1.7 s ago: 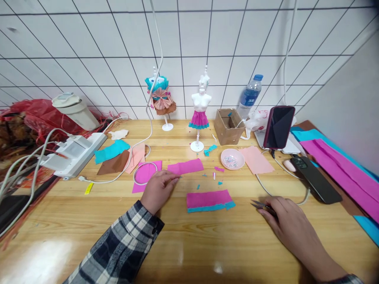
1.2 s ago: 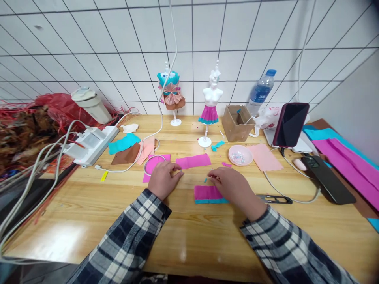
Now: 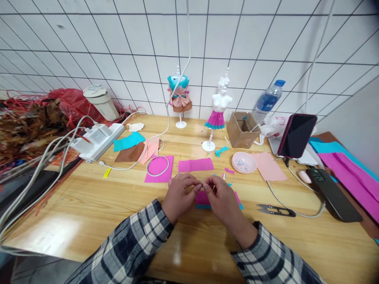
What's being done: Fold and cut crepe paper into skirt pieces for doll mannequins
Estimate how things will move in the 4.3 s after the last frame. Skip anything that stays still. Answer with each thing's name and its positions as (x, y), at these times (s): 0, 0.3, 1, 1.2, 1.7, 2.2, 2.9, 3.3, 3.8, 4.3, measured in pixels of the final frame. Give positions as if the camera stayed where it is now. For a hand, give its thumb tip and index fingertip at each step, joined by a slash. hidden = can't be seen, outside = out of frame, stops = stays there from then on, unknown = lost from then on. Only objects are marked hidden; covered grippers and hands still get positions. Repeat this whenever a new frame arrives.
thin blue paper sliver: (202, 185) (202, 186) (202, 188) (202, 188) (203, 189) (202, 205) (202, 208) (202, 207) (202, 207) hidden
left hand: (202, 185)/(202, 188) (201, 185)/(200, 189) (202, 187)/(200, 191) (202, 188)/(200, 191) (202, 189)/(200, 192) (200, 203)/(200, 201) (201, 207)/(199, 201) (199, 206)/(199, 200) stops
right hand: (206, 185)/(205, 188) (206, 186)/(205, 189) (205, 189)/(204, 191) (206, 190)/(203, 190) (205, 190)/(204, 193) (207, 204)/(206, 211) (207, 205)/(208, 212) (207, 206)/(208, 210) (206, 205)/(210, 211) (205, 205)/(206, 211)

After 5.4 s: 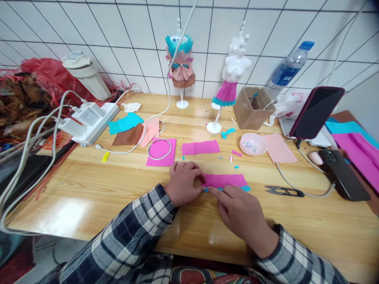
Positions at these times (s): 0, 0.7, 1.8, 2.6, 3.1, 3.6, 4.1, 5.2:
left hand: (205, 188)/(204, 182) (201, 184)/(203, 179) (194, 175)/(199, 171) (185, 153)/(183, 156) (221, 145)/(217, 152) (226, 154)/(223, 156) (224, 161)/(225, 163) (204, 193)/(208, 187)
right hand: (221, 197)/(210, 188) (247, 195)/(237, 187) (264, 195)/(254, 187) (272, 181)/(264, 174) (241, 162)/(237, 164) (236, 161)/(235, 163) (232, 162)/(230, 164) (235, 136)/(235, 140)

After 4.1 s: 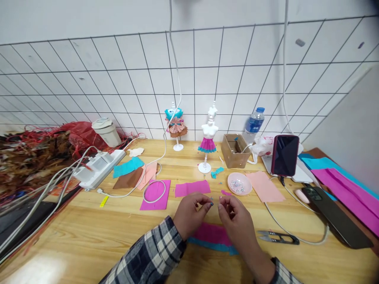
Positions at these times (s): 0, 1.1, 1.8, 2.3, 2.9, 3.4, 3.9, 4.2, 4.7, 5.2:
narrow blue crepe strip: (217, 172) (217, 172) (217, 172) (217, 172) (217, 172) (213, 175) (210, 186) (212, 196) (225, 201) (232, 215)
left hand: (212, 204)/(214, 206) (196, 242)/(200, 235) (200, 236)/(201, 230) (201, 239)/(201, 230) (195, 226)/(195, 222) (194, 225)/(195, 223) (201, 187)/(199, 182) (208, 194)/(208, 199) (235, 222)/(232, 191) (240, 224)/(236, 226)
right hand: (219, 205)/(218, 208) (224, 177)/(224, 180) (213, 198)/(216, 201) (211, 199)/(212, 198) (238, 140)/(240, 134) (217, 173)/(216, 175) (204, 188)/(201, 187) (215, 199)/(213, 197) (234, 209)/(233, 211) (267, 224)/(260, 209)

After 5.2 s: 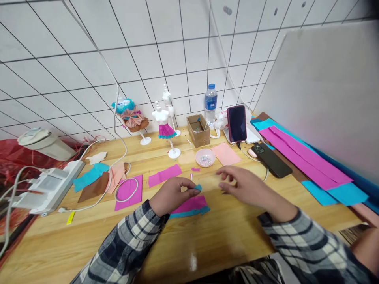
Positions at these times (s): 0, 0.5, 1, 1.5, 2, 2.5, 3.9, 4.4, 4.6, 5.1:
black thread snips: hidden (227, 186) (180, 187) (180, 187) (180, 187) (181, 187) (183, 190) stops
narrow blue crepe strip: (198, 188) (176, 188) (169, 186) (176, 189) (176, 190) stops
left hand: (199, 193)/(197, 195) (179, 188)/(182, 192) (170, 186)/(177, 183) (177, 189)/(183, 187) (177, 190)/(183, 187) (179, 190)/(184, 190) (183, 194)/(186, 193) stops
right hand: (220, 185)/(217, 176) (233, 192)/(232, 194) (183, 185)/(184, 191) (182, 187)/(183, 195) (181, 190)/(181, 194) (181, 190)/(182, 195) (182, 189)/(187, 194) stops

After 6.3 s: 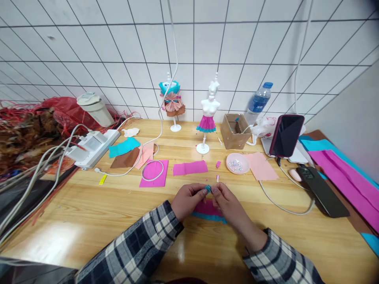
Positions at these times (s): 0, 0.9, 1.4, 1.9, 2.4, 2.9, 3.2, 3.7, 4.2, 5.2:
black thread snips: (212, 190) (252, 200) (261, 205) stops
magenta crepe strip with blue trim: (208, 211) (208, 211) (208, 211) (208, 211) (208, 211) (202, 196) (201, 197) (201, 195) (202, 194) (201, 199)
narrow blue crepe strip: (208, 189) (177, 174) (165, 163) (161, 168) stops
thin blue paper sliver: hidden (209, 179) (205, 176) (204, 187) (204, 201) (203, 202) (202, 202) hidden hidden hidden
left hand: (211, 190)/(213, 195) (180, 167)/(185, 171) (169, 169)/(166, 156) (200, 196)/(200, 195) (200, 200)/(199, 196) (200, 200)/(200, 197) (200, 201)/(200, 197) (204, 198)/(198, 196) (201, 199)/(198, 194) (197, 196)/(198, 196)
right hand: (212, 186)/(215, 195) (247, 200)/(245, 192) (210, 171)/(208, 172) (210, 174)/(210, 175) (210, 201)/(210, 204) (209, 198)/(210, 199) (209, 197)/(210, 199) (208, 198)/(209, 199) (216, 207)/(207, 203) (209, 201)/(196, 192)

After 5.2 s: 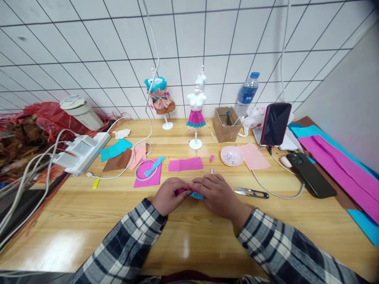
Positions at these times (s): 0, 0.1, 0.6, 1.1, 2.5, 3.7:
left hand: (191, 191)/(193, 191) (190, 190)/(194, 190) (194, 193)/(193, 198) (196, 190)/(196, 192) (181, 181)/(178, 182) (189, 219)/(191, 218)
right hand: (203, 195)/(190, 187) (203, 192)/(193, 190) (205, 189)/(203, 188) (205, 190)/(203, 187) (212, 187)/(209, 179) (227, 116)/(223, 116)

